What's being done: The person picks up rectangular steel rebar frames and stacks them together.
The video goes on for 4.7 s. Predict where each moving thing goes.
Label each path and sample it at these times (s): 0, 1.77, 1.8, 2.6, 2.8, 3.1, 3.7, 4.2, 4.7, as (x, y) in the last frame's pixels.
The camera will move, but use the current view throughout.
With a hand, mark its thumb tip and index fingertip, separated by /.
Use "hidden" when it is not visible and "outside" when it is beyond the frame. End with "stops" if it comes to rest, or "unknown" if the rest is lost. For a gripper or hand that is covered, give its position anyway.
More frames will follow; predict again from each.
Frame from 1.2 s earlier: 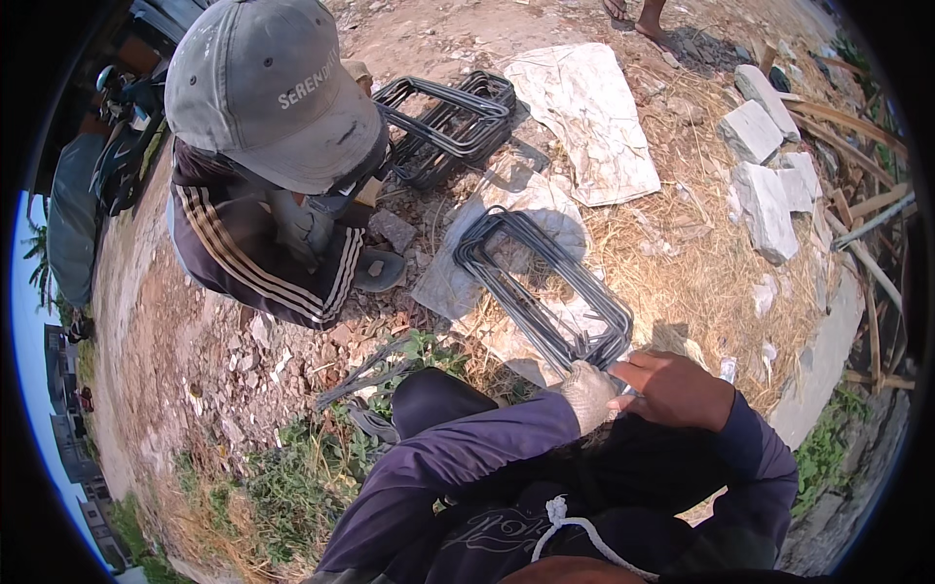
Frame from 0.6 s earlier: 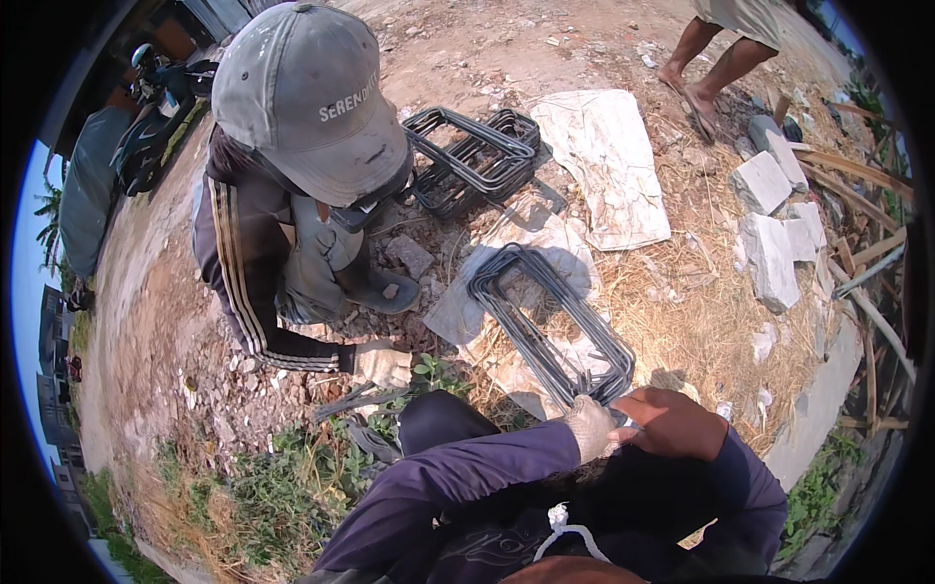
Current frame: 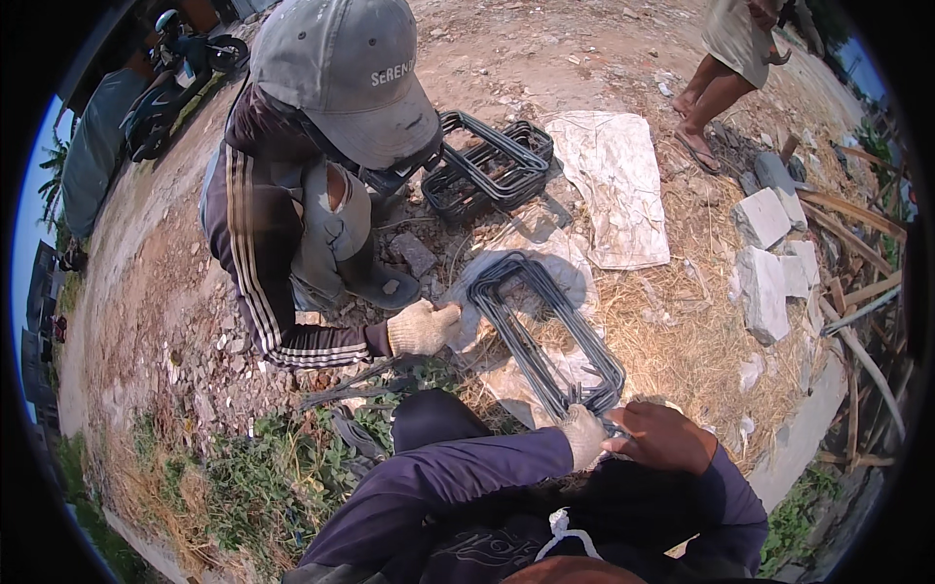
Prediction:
left hand: (587, 455)/(586, 439) (620, 450)/(611, 444) (621, 450)/(612, 445) (601, 449)/(595, 441) (600, 450)/(596, 438) (600, 451)/(596, 438) (596, 454)/(593, 439) stops

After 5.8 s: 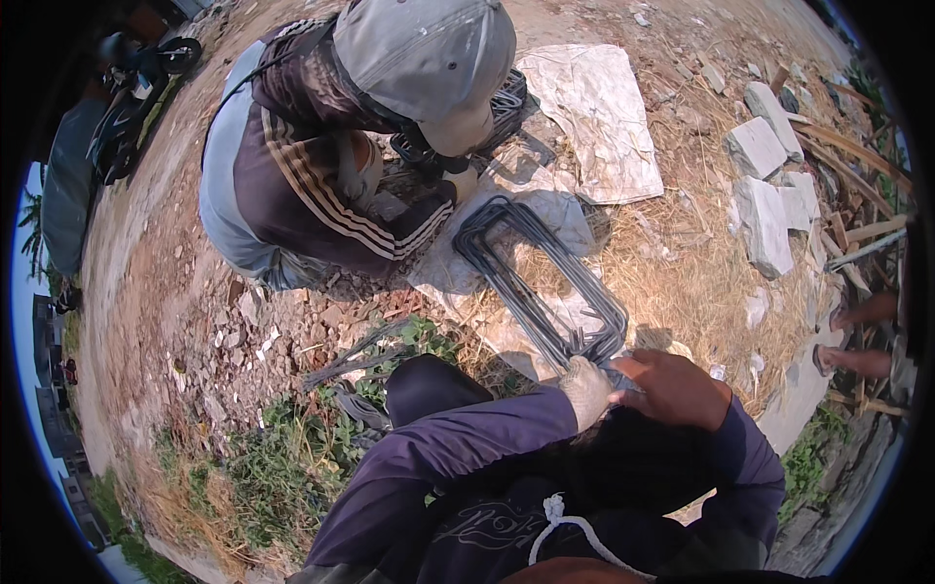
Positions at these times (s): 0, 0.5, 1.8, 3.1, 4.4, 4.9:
stack of rectangular steel rebar frames: (542, 282) (542, 282) (542, 282) (525, 294) (511, 295) (514, 295)
left hand: (596, 409)/(593, 392) (596, 410)/(593, 394) (595, 404)/(591, 391) (506, 303)/(491, 313) (483, 306)/(482, 307) (482, 309)/(482, 309)
right hand: (616, 403)/(617, 366) (615, 404)/(616, 369) (614, 404)/(617, 367) (546, 295)/(560, 270) (553, 273)/(558, 267) (568, 275)/(566, 268)

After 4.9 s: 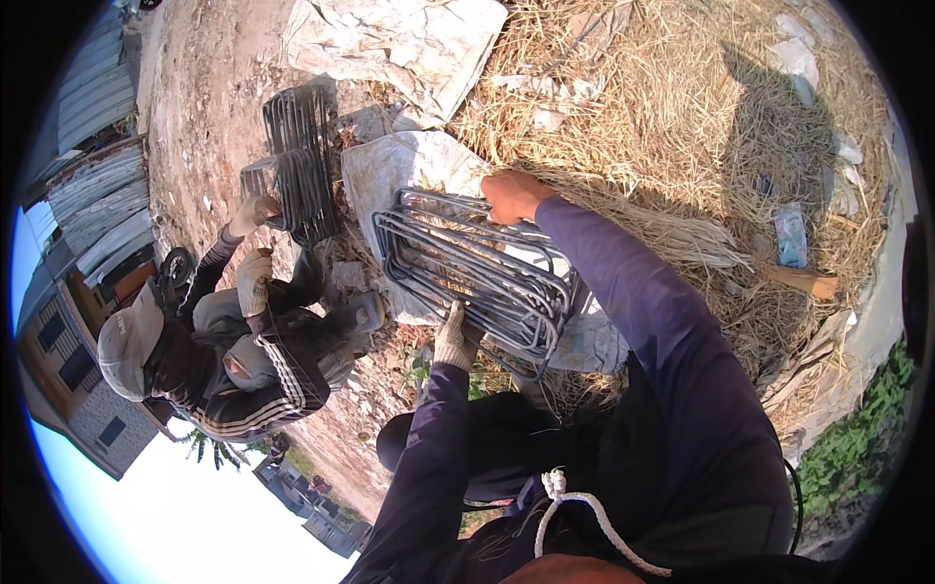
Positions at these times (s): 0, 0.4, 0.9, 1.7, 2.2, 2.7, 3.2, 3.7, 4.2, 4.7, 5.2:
left hand: (458, 304)/(462, 300) (458, 305)/(462, 301) (457, 304)/(462, 299) (459, 304)/(465, 299) (463, 303)/(465, 298) (460, 307)/(465, 299) (461, 303)/(466, 300) (462, 303)/(469, 295) (463, 302)/(470, 295) (468, 292)/(470, 287) (474, 270)/(457, 275)
right hand: (502, 211)/(498, 200) (487, 233)/(500, 227) (488, 242)/(507, 239) (497, 247)/(514, 238) (486, 247)/(520, 234) (492, 261)/(507, 240) (489, 258)/(503, 234) (492, 260)/(491, 220) (492, 282)/(488, 227) (502, 255)/(488, 219) (501, 226)/(496, 201)

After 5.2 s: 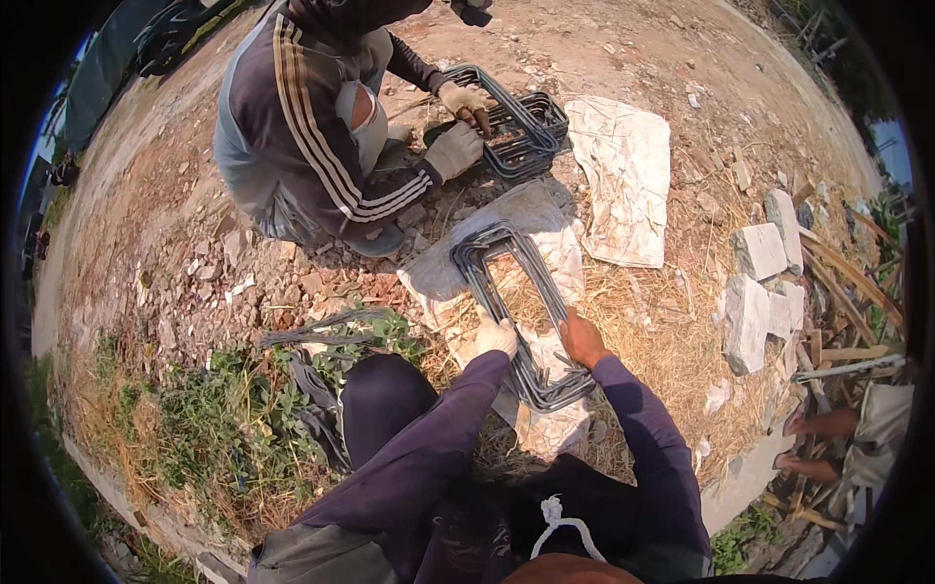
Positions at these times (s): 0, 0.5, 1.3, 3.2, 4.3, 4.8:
left hand: (505, 321)/(479, 308) (520, 311)/(495, 301) (510, 298)/(500, 293) (517, 323)/(519, 321) (513, 315)/(512, 314) (522, 321)/(518, 325)
right hand: (561, 325)/(570, 313) (578, 327)/(586, 317) (573, 308)/(578, 295) (557, 302)/(561, 298) (563, 305)/(565, 291) (569, 316)/(570, 303)

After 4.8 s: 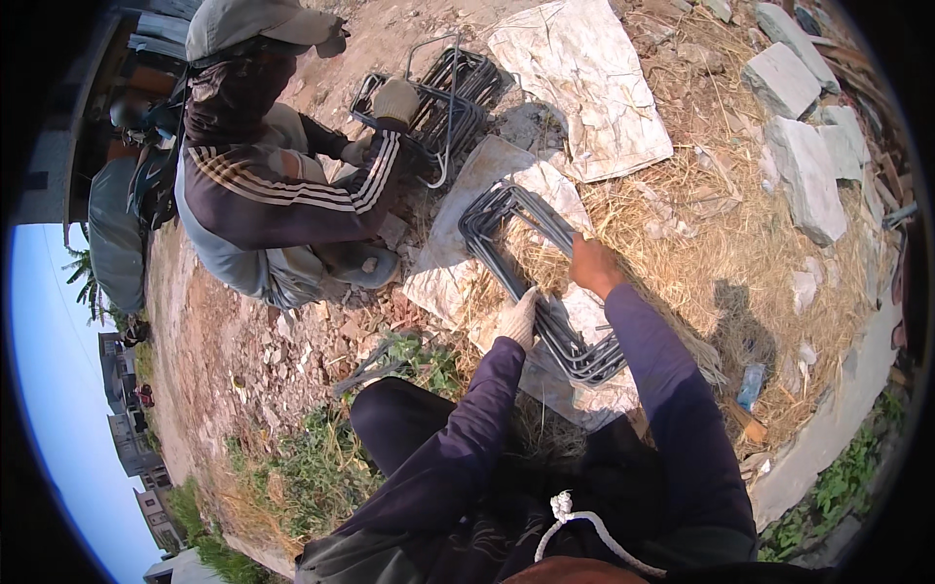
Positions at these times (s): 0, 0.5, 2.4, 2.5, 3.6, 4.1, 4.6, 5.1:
left hand: (533, 287)/(533, 292) (585, 338)/(581, 288) (593, 354)/(593, 347) (594, 356)/(594, 349) (586, 363)/(582, 351) (589, 361)/(583, 351) (470, 242)/(425, 184) (410, 187)/(358, 157)
right hand: (580, 260)/(579, 243) (530, 275)/(543, 244) (573, 414)/(563, 376) (573, 414)/(563, 376) (572, 419)/(569, 376) (570, 421)/(564, 377) (565, 424)/(565, 378) (567, 428)/(567, 390)

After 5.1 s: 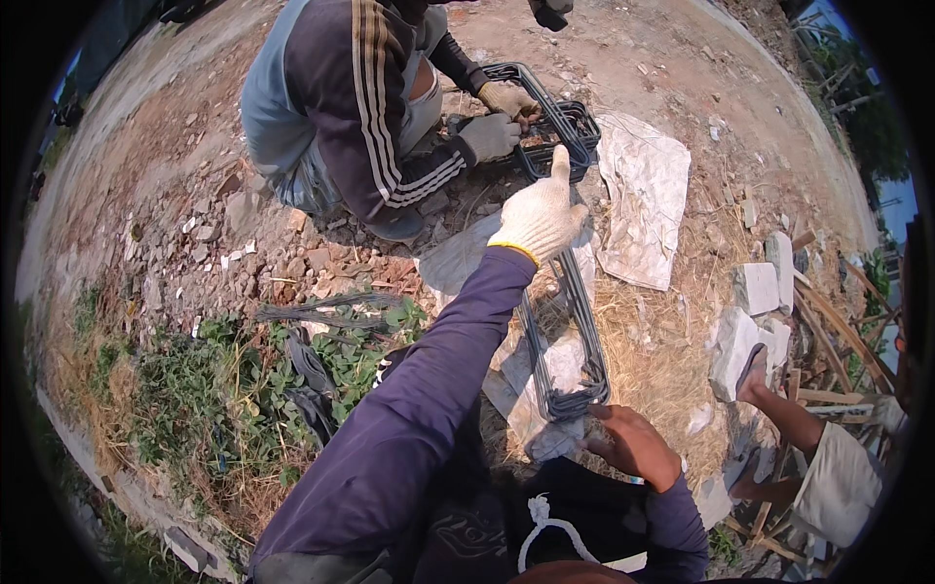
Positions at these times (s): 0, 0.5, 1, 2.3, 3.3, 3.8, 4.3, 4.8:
left hand: (582, 211)/(553, 149) (600, 321)/(603, 298) (588, 321)/(594, 288) (596, 334)/(592, 298) (589, 335)/(594, 307) stops

